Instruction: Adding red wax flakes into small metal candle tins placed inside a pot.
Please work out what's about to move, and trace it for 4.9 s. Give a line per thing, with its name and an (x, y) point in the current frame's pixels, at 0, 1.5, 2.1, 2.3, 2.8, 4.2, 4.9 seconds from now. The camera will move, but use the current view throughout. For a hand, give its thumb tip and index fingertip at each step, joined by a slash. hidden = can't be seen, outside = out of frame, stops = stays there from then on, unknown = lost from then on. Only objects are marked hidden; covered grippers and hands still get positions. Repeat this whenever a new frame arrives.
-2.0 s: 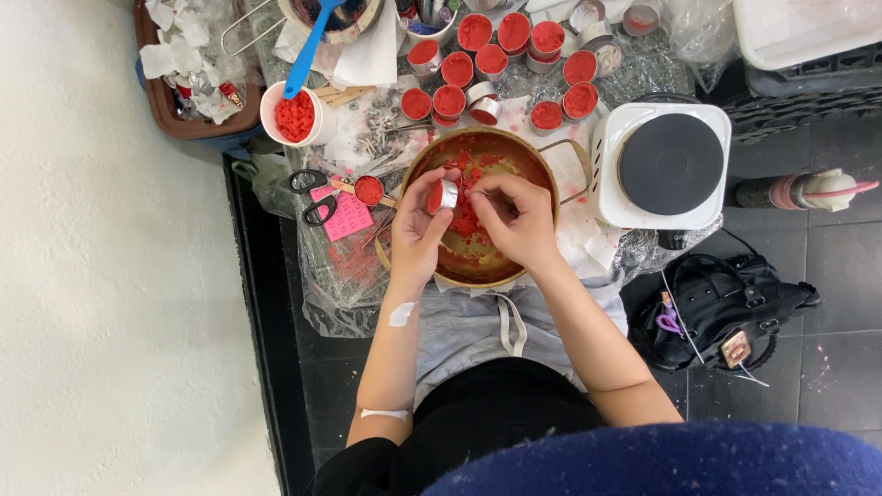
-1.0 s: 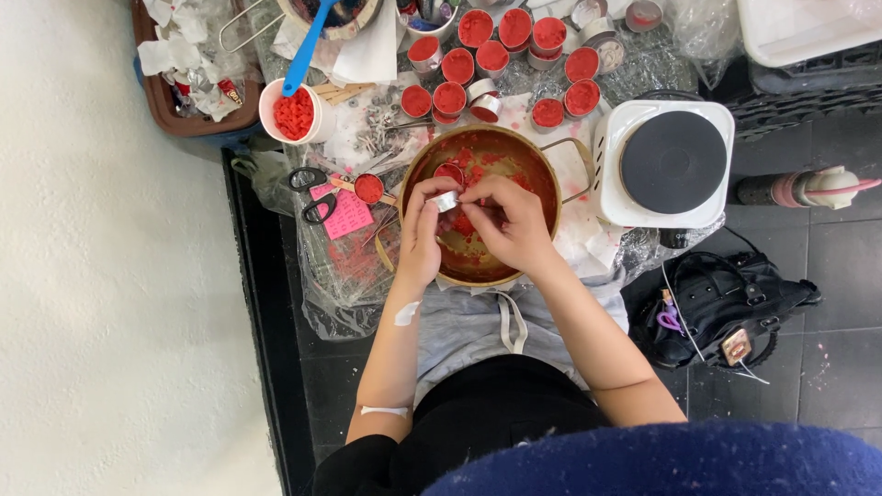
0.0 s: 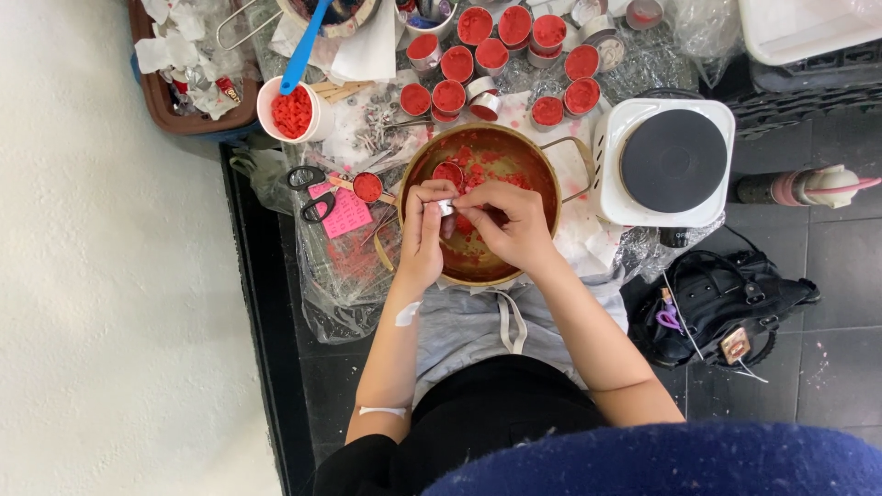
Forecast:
left hand: (433, 204)/(447, 199) (436, 216)/(433, 183) (460, 224)/(448, 175) (460, 224)/(448, 175) (459, 222)/(446, 175) (460, 225)/(443, 180) (458, 218)/(439, 175)
right hand: (467, 209)/(463, 201) (471, 201)/(473, 184) (484, 199)/(491, 197) (481, 201)/(500, 211) (479, 202)/(481, 197) (475, 209)/(473, 204) (476, 211)/(474, 208)

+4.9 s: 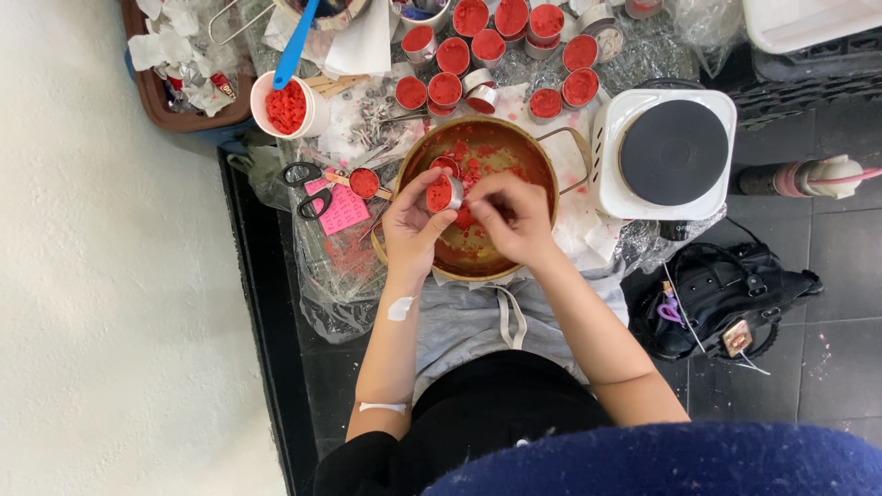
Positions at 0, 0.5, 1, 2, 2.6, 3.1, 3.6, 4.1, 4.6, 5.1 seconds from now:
left hand: (456, 213)/(436, 170) (451, 213)/(435, 171) (455, 209)/(439, 164) (461, 216)/(438, 169) (461, 215)/(438, 168) (462, 216)/(440, 169) (459, 220)/(436, 174) (452, 213)/(431, 169) (449, 208)/(436, 164) (477, 211)/(457, 201)
right hand: (474, 206)/(472, 203) (475, 195)/(473, 188) (468, 213)/(465, 211) (479, 193)/(479, 187) (481, 193)/(481, 187) (477, 199)/(479, 192) (479, 195)/(477, 190) (468, 210)/(466, 208) (480, 191)/(478, 190) (480, 173)/(468, 171)

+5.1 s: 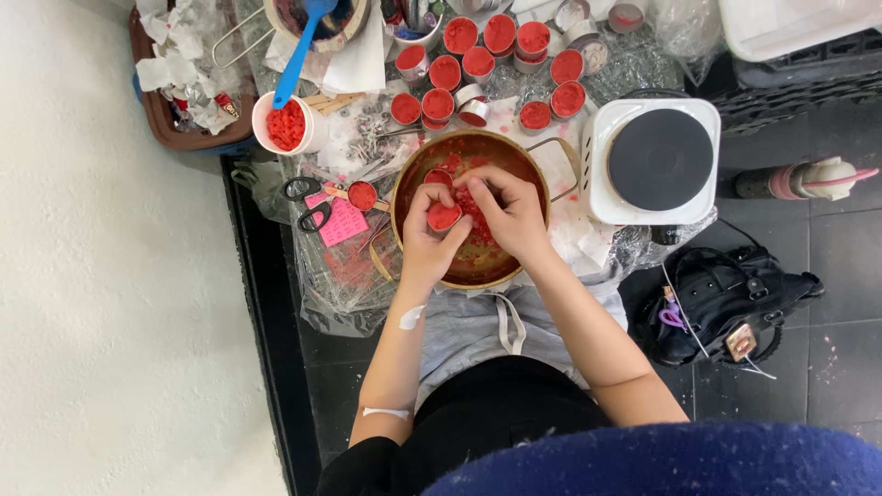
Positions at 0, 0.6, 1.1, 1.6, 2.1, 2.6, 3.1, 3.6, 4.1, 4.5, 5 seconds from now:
small metal candle tin with red wax: (442, 215) (451, 198) (531, 109) (508, 109) stops
small metal candle tin with red wax: (438, 180) (444, 186) (449, 191) (438, 195) (446, 199) (444, 197) (437, 197) (439, 211) (449, 220) stops
left hand: (470, 220)/(450, 211) (455, 217)/(440, 171) (460, 211)/(442, 166) (451, 209)/(425, 176) (462, 211)/(438, 175) (457, 214)/(438, 173) (455, 214)/(432, 175) (432, 206)/(446, 194) (456, 224)/(451, 202) (460, 220)/(454, 195) (466, 227)/(459, 201)
right hand: (471, 183)/(460, 182) (450, 222)/(458, 180) (517, 121)/(536, 84) (484, 183)/(481, 169) (482, 199)/(478, 189) (475, 201)/(471, 193) (481, 199)/(484, 197) (477, 208)/(478, 200) (474, 218)/(474, 212) stops

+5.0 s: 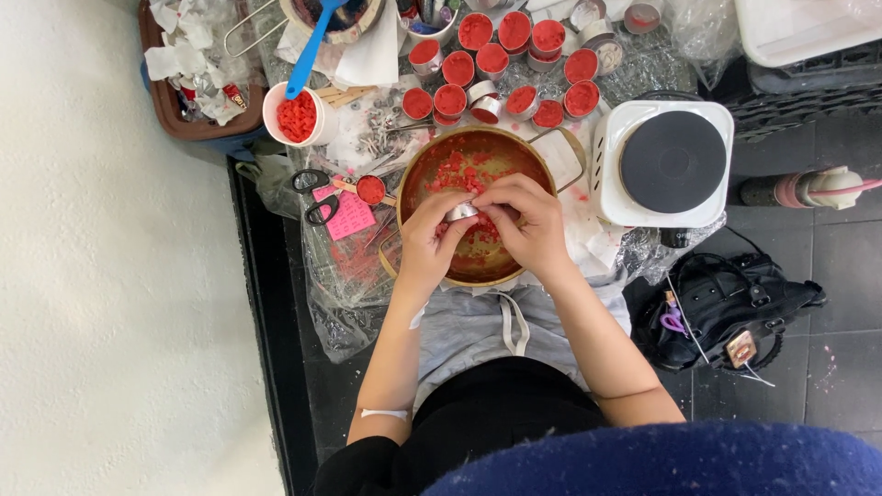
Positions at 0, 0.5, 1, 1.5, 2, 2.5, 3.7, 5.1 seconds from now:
left hand: (474, 221)/(468, 194) (476, 218)/(469, 194) (478, 220)/(467, 197) (484, 224)/(469, 207) (479, 225)/(464, 213) (477, 223)/(463, 212) (481, 228)/(469, 206) (478, 216)/(469, 194)
right hand: (487, 207)/(482, 198) (491, 206)/(484, 199) (488, 213)/(479, 207) (490, 212)/(486, 205) (487, 221)/(481, 215) (486, 220)/(481, 214) (488, 222)/(479, 216) (489, 203)/(487, 197)

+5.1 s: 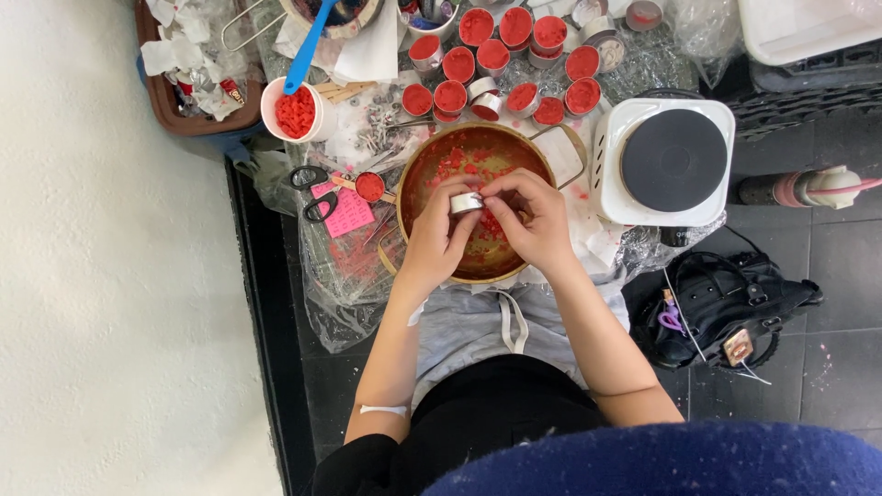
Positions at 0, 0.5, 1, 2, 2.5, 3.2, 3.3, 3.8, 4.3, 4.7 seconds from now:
small metal candle tin with red wax: (466, 203) (466, 207) (466, 205) (428, 197) (428, 196) (441, 202) (446, 203) (448, 207) stops
left hand: (478, 213)/(470, 191) (473, 215)/(471, 197) (474, 214)/(473, 194) (428, 214)/(419, 193) (437, 203)/(429, 179) (450, 212)/(442, 187) (455, 215)/(445, 189) (458, 219)/(449, 194) (467, 226)/(461, 201) (463, 225)/(456, 200)
right hand: (490, 200)/(488, 193) (491, 201)/(487, 194) (501, 204)/(497, 197) (471, 208)/(467, 198) (480, 200)/(487, 185) (481, 209)/(482, 197) (480, 212)/(476, 202) stops

